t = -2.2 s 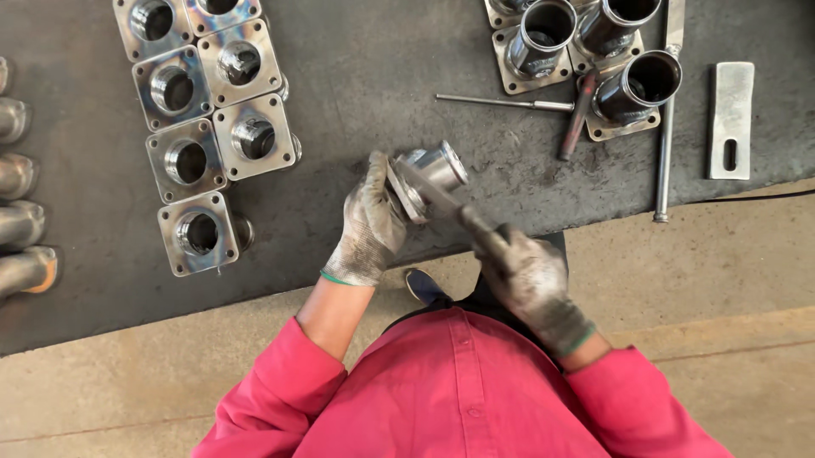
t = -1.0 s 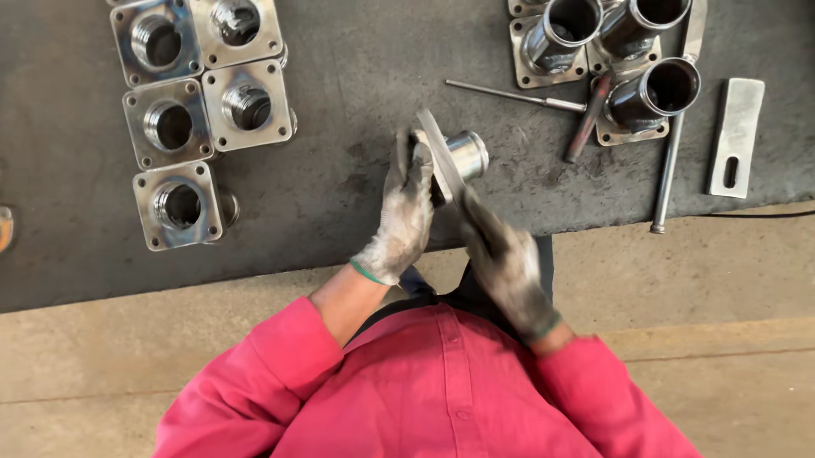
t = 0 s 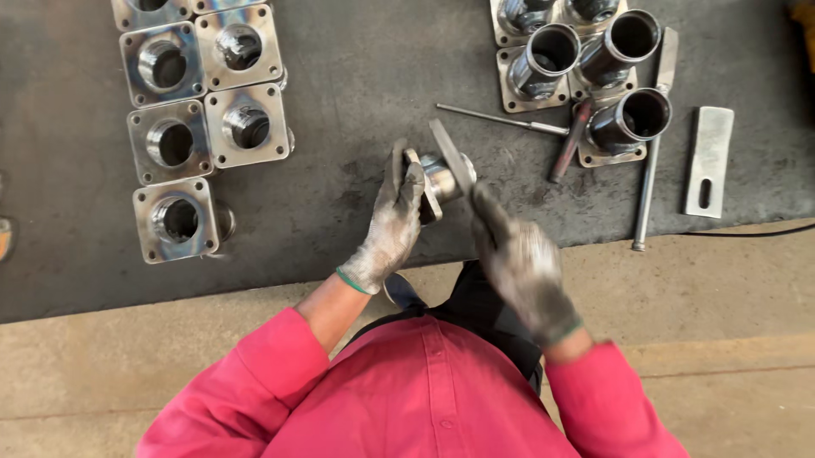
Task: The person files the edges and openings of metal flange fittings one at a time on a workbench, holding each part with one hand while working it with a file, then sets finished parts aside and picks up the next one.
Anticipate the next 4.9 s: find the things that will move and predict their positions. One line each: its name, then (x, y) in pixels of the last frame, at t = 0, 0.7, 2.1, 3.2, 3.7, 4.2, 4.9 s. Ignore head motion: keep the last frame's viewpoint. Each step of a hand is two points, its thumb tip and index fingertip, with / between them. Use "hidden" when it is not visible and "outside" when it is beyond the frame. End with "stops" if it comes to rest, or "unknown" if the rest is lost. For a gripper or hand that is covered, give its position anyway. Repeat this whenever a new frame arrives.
flat metal hand file: (462, 176) (470, 180) (436, 257) (445, 241) (432, 214) (428, 213) (441, 215)
steel square-flange pipe fitting: (439, 181) (444, 179) (379, 199) (384, 198) (390, 186) (377, 187) (393, 189)
left hand: (419, 169)/(406, 144) (422, 168)/(406, 141) (373, 175)/(367, 134) (400, 160)/(388, 112) (419, 157)/(412, 147) (405, 137)/(397, 141) (432, 151)/(416, 157)
right hand: (487, 234)/(488, 200) (488, 238)/(490, 202) (473, 291)/(457, 259) (458, 275)/(453, 233) (447, 263)/(446, 221) (441, 262)/(438, 218) (452, 262)/(450, 219)

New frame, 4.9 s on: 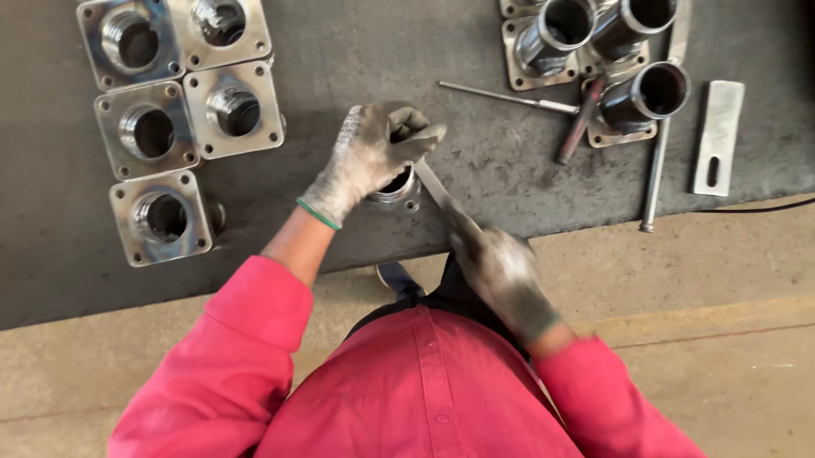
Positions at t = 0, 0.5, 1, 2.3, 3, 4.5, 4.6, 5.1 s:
flat metal hand file: (443, 201) (467, 215) (509, 236) (465, 225) (472, 202) (500, 238) (499, 200) (436, 219)
steel square-flange pipe fitting: (395, 176) (397, 172) (424, 141) (441, 184) (447, 184) stops
left hand: (435, 134)/(417, 140) (426, 126)/(408, 114) (431, 177)/(431, 129) (439, 207)/(427, 160) (442, 208)/(428, 157) (442, 206)/(430, 155) (437, 204)/(427, 152) (444, 210)/(429, 160)
right hand: (456, 249)/(453, 205) (489, 260)/(485, 224) (518, 276)/(528, 246) (488, 244)/(467, 212) (503, 238)/(486, 201) (528, 273)/(515, 237) (521, 259)/(506, 224) (488, 269)/(462, 234)

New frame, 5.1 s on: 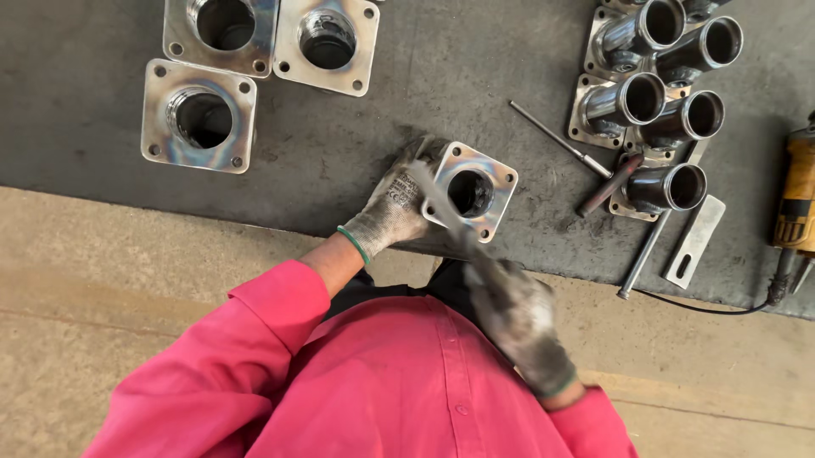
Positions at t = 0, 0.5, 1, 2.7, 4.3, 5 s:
flat metal hand file: (456, 224) (436, 211) (543, 180) hidden (556, 162) (542, 161)
steel square-flange pipe fitting: (469, 192) (471, 191) (464, 201) hidden hidden (328, 172)
left hand: (455, 217)/(459, 166) (462, 207)/(464, 163) (473, 215)/(474, 158) unknown
right hand: (488, 287)/(477, 247) (498, 273)/(479, 249) (542, 218)/(566, 199) unknown

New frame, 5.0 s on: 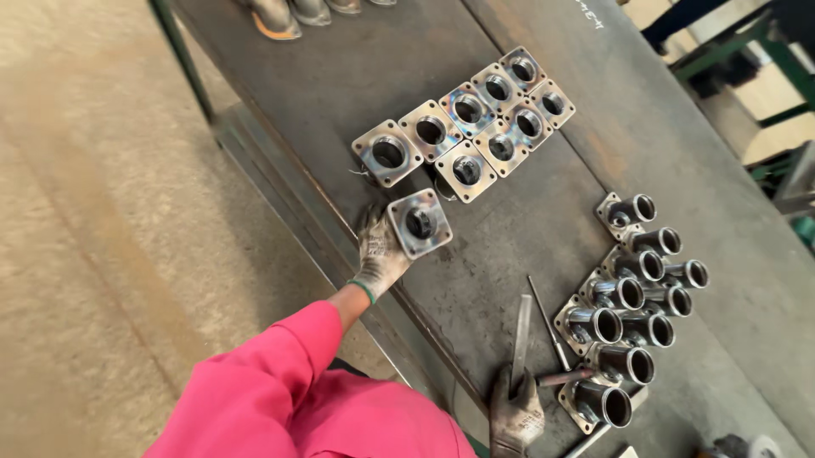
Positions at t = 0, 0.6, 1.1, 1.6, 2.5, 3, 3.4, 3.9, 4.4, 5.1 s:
flat metal hand file: (521, 346) (488, 336) (486, 343) (500, 346) (497, 344) (536, 342) (513, 339) stops
steel square-flange pipe fitting: (419, 223) (419, 209) (425, 196) stops
steel square-flange pipe fitting: (590, 326) (590, 326) (590, 326) (590, 326) (593, 284) (477, 311) (466, 313) (482, 309) (460, 310) (464, 309)
thin steel rod tool: (548, 323) (548, 323) (548, 323) (548, 323) (548, 323) (568, 331) (570, 320) stops
left hand: (424, 239)/(407, 202) (423, 224)/(387, 175) (426, 212)/(391, 161) (457, 332)/(459, 283) (567, 315)/(591, 261) (466, 340)/(487, 289) (492, 311)/(475, 293) (465, 327)/(483, 285) (461, 286)/(470, 284) (436, 333)/(480, 286)
right hand: (503, 370)/(522, 369) (484, 365)/(496, 361) (481, 371)/(496, 366) (485, 372)/(506, 364) (484, 360)/(513, 354) (520, 358)/(539, 353) (495, 367)/(518, 359) stops

